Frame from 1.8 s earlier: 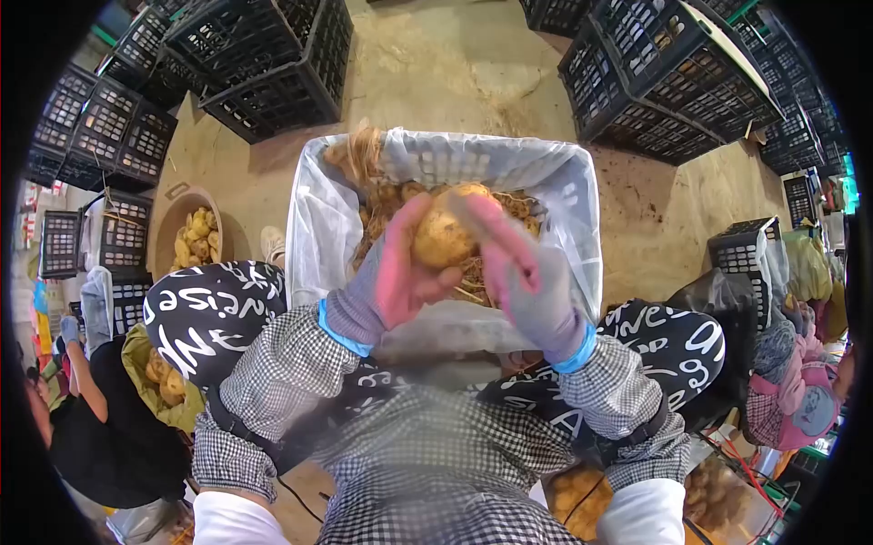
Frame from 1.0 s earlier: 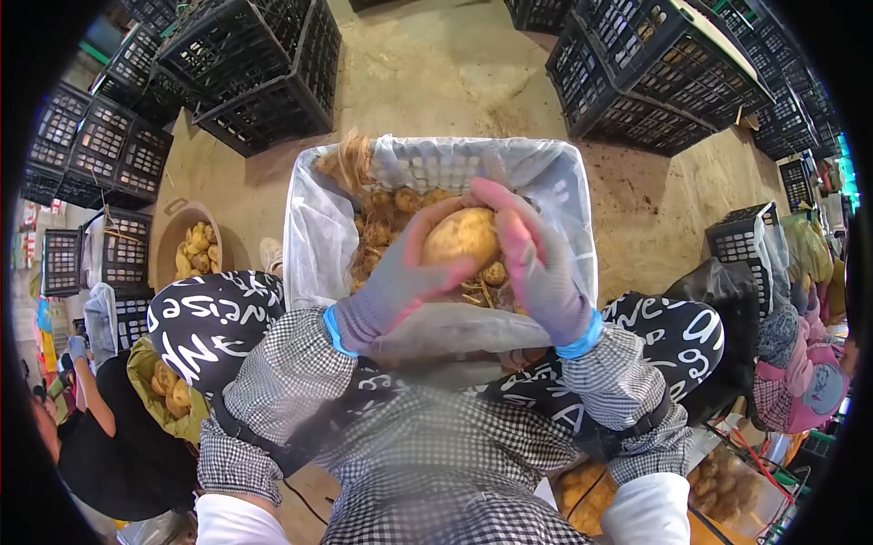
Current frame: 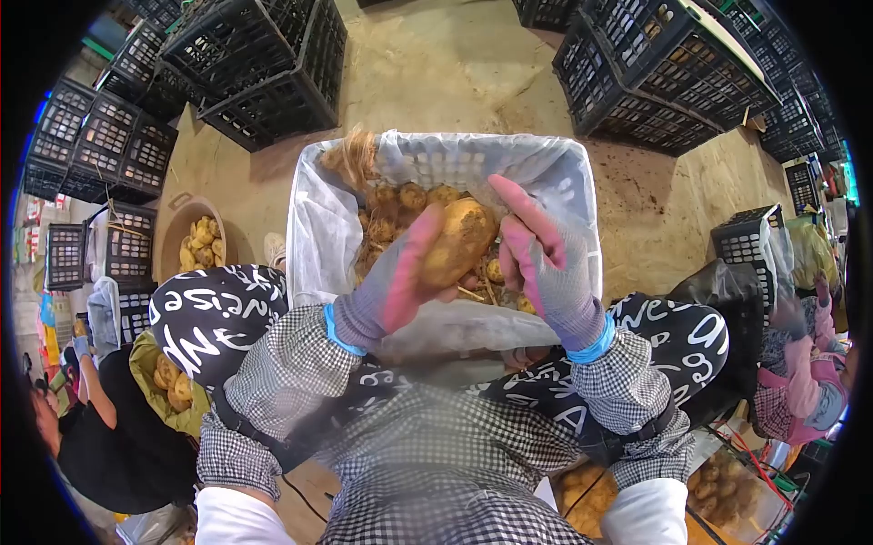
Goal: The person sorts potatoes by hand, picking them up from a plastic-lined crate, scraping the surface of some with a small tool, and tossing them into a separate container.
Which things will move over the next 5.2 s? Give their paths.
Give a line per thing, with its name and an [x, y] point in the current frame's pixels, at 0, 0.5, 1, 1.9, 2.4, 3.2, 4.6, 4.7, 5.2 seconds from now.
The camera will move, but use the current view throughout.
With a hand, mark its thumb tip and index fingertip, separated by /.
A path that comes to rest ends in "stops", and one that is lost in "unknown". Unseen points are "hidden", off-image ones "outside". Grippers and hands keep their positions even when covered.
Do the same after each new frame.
large oval potato: [458, 243] [455, 225] [458, 237] [449, 239] [449, 234] [432, 228] [426, 239] stops
small knife with green cord: [491, 198] [433, 242] [494, 191] [475, 211] [447, 247] [444, 233] [421, 277] [423, 274] [429, 253]
left hand: [431, 212]/[477, 223] [437, 201]/[475, 223] [422, 197]/[456, 207] [423, 198]/[470, 217] [424, 201]/[466, 217] [416, 207]/[455, 211] [408, 227]/[446, 231] [403, 222]/[450, 227] [403, 225]/[441, 228]
right hand: [510, 223]/[494, 184] [475, 263]/[461, 219] [512, 216]/[499, 185] [496, 241]/[482, 202] [483, 266]/[468, 225] [455, 276]/[449, 226] [444, 289]/[428, 258] [447, 289]/[429, 258] [439, 296]/[440, 249]

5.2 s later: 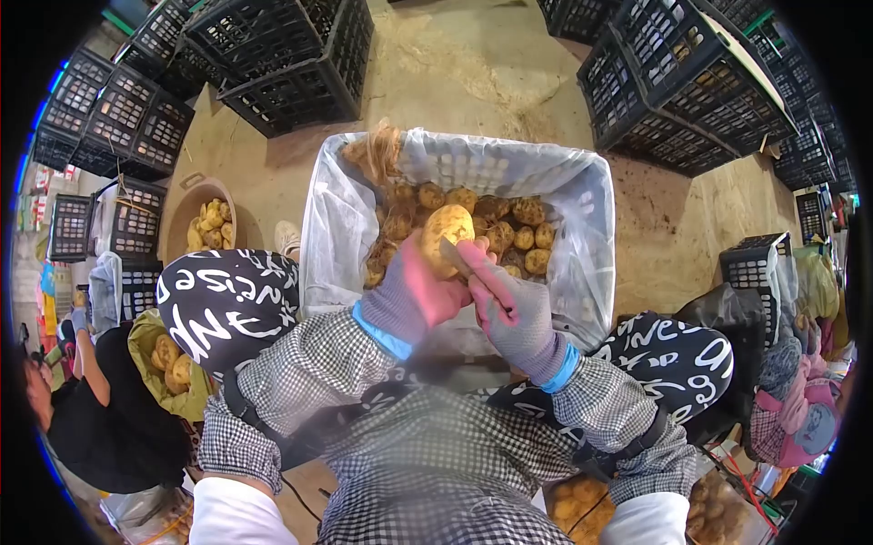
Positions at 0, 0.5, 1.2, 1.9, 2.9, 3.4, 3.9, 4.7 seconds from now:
large oval potato: [446, 238] [454, 230] [518, 230] [686, 235] hidden hidden hidden hidden
small knife with green cord: [456, 256] [477, 239] [552, 192] [652, 251] [611, 228] [529, 187] [519, 205] [526, 185]
round dirt-speckled potato: hidden hidden hidden [476, 213] [550, 237] [489, 248] [503, 264] [494, 250]
left hand: [429, 225]/[466, 232] [451, 221]/[478, 218] [513, 276]/[495, 181] [495, 176]/[501, 166] [545, 227]/[548, 219] [503, 283]/[496, 197] [516, 309]/[510, 226] [465, 204]/[517, 247]
right hand: [462, 300]/[467, 253] [485, 282]/[489, 233] [553, 257]/[519, 205] [700, 295]/[686, 249] [618, 263]/[620, 219] [507, 279]/[506, 205] [531, 227]/[521, 220] [488, 290]/[505, 208]

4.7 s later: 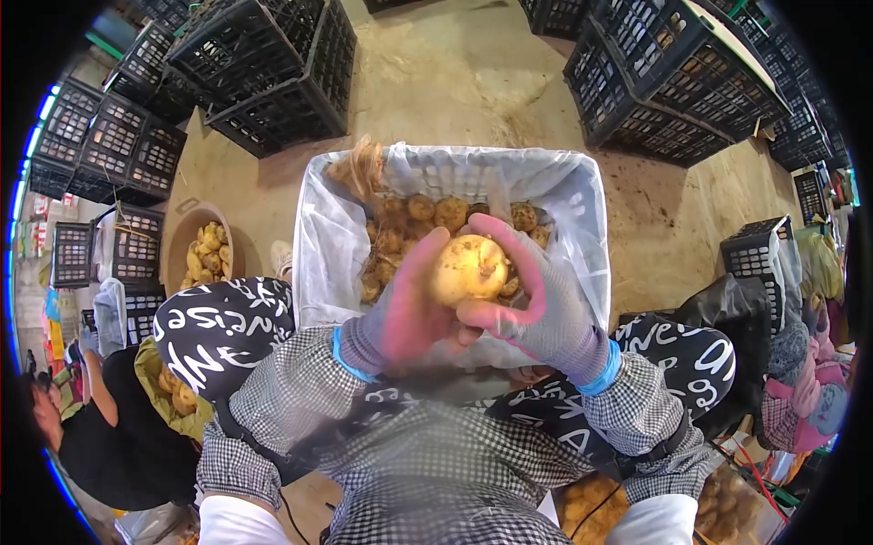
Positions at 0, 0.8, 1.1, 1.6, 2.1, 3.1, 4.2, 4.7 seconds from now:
small knife with green cord: [499, 202] hidden [795, 457] [715, 231] [703, 183] [477, 242] [754, 339] [755, 281]
round dirt-speckled potato: [469, 271] hidden [800, 408] hidden hidden hidden hidden hidden
small yellow potato: [538, 317] [538, 317] [538, 317] [538, 317] [536, 288] [491, 287] [760, 365] hidden
left hand: [436, 227]/[494, 266] [480, 195]/[488, 207] [463, 220]/[473, 227] [525, 297]/[522, 285] [540, 299]/[541, 278] [505, 308]/[497, 258] [496, 280]/[495, 264] [526, 252]/[524, 235]

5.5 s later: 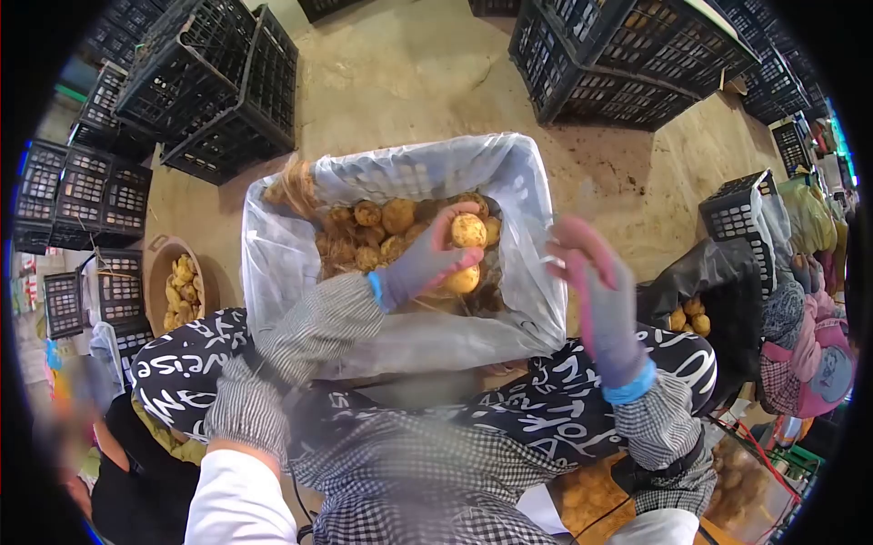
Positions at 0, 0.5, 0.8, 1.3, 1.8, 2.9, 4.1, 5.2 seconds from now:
small knife with green cord: hidden hidden hidden hidden hidden hidden [580, 125] [563, 139]
small yellow potato: [462, 275] [510, 277] [554, 257] [567, 259] [561, 261] hidden hidden hidden
small speckled potato: [468, 232] [561, 242] [596, 234] [609, 239] [604, 236] hidden hidden hidden
clump of dry stalks and roots: [410, 271] [410, 271] [410, 271] [440, 269] [303, 141] hidden [174, 281] [174, 281]
left hand: [479, 253]/[476, 208] [453, 206]/[448, 148] [364, 290]/[373, 275] [460, 270]/[463, 267] [288, 189]/[293, 150] [363, 184]/[375, 152] [333, 216]/[328, 197] [350, 293]/[349, 269]
right hand: [578, 245]/[564, 223] [597, 214]/[524, 222] [626, 212]/[569, 211] [627, 228]/[589, 214] [619, 220]/[568, 215] unknown

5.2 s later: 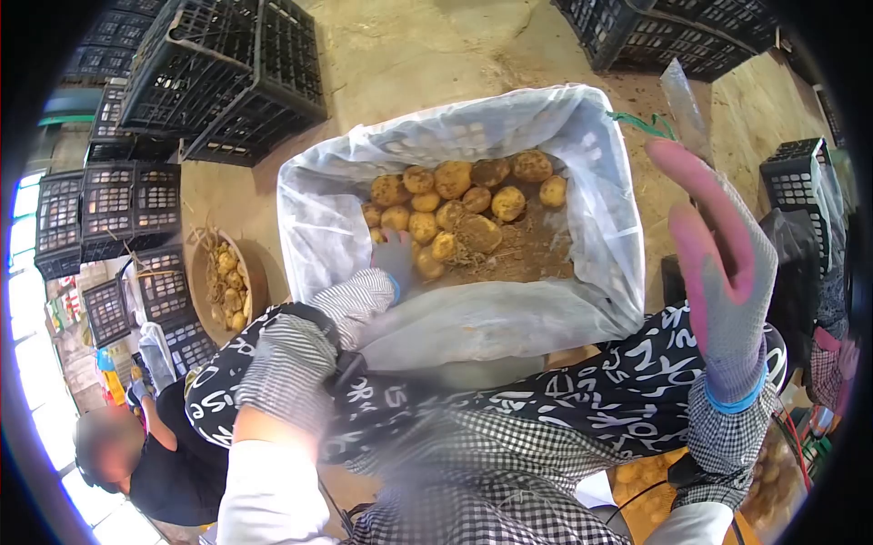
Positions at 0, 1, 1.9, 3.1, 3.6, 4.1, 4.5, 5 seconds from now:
small knife with green cord: [683, 109] hidden hidden hidden [437, 231] [466, 202] [482, 217] [457, 238]
large round muddy potato: hidden [445, 301] [460, 258] [500, 232] [434, 295] [449, 274] [470, 285] [448, 273]
left hand: [406, 269]/[403, 243] [430, 342]/[414, 264] [258, 211]/[232, 177] [221, 215]/[212, 173] [441, 335]/[419, 250] [450, 323]/[449, 248] [473, 348]/[460, 250] [461, 321]/[435, 230]
right hand: [693, 220]/[670, 156] [457, 338]/[457, 241] [456, 290]/[464, 226] [499, 246]/[506, 194] [472, 319]/[458, 246] [464, 308]/[480, 220] [513, 239]/[505, 215] [498, 295]/[475, 236]

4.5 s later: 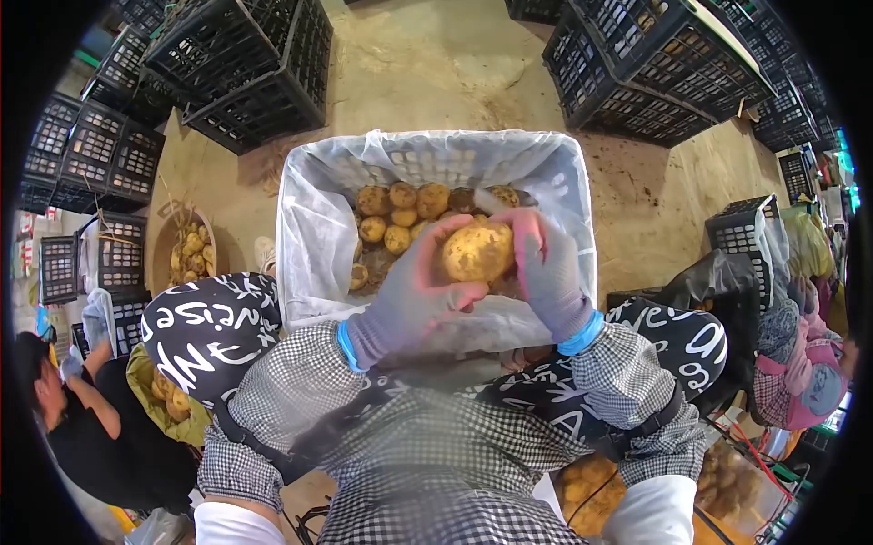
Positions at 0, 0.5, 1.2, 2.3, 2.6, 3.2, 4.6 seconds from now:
small knife with green cord: [491, 204] [477, 211] [480, 208] [473, 226] [449, 242] [519, 196] [513, 205]
large round muddy potato: [477, 252] [463, 239] [463, 238] [465, 221] [461, 227] [476, 232] [482, 238]
left hand: [484, 292]/[469, 228] [478, 268]/[450, 212] [476, 265]/[447, 213] [434, 212]/[453, 189] [421, 218]/[456, 203] [477, 280]/[453, 183] [473, 284]/[472, 190]
right hand: [515, 220]/[506, 207] [503, 255]/[488, 213] [506, 249]/[494, 203] [501, 256]/[487, 216] [485, 274]/[473, 231] [497, 257]/[485, 201] [527, 253]/[522, 204]

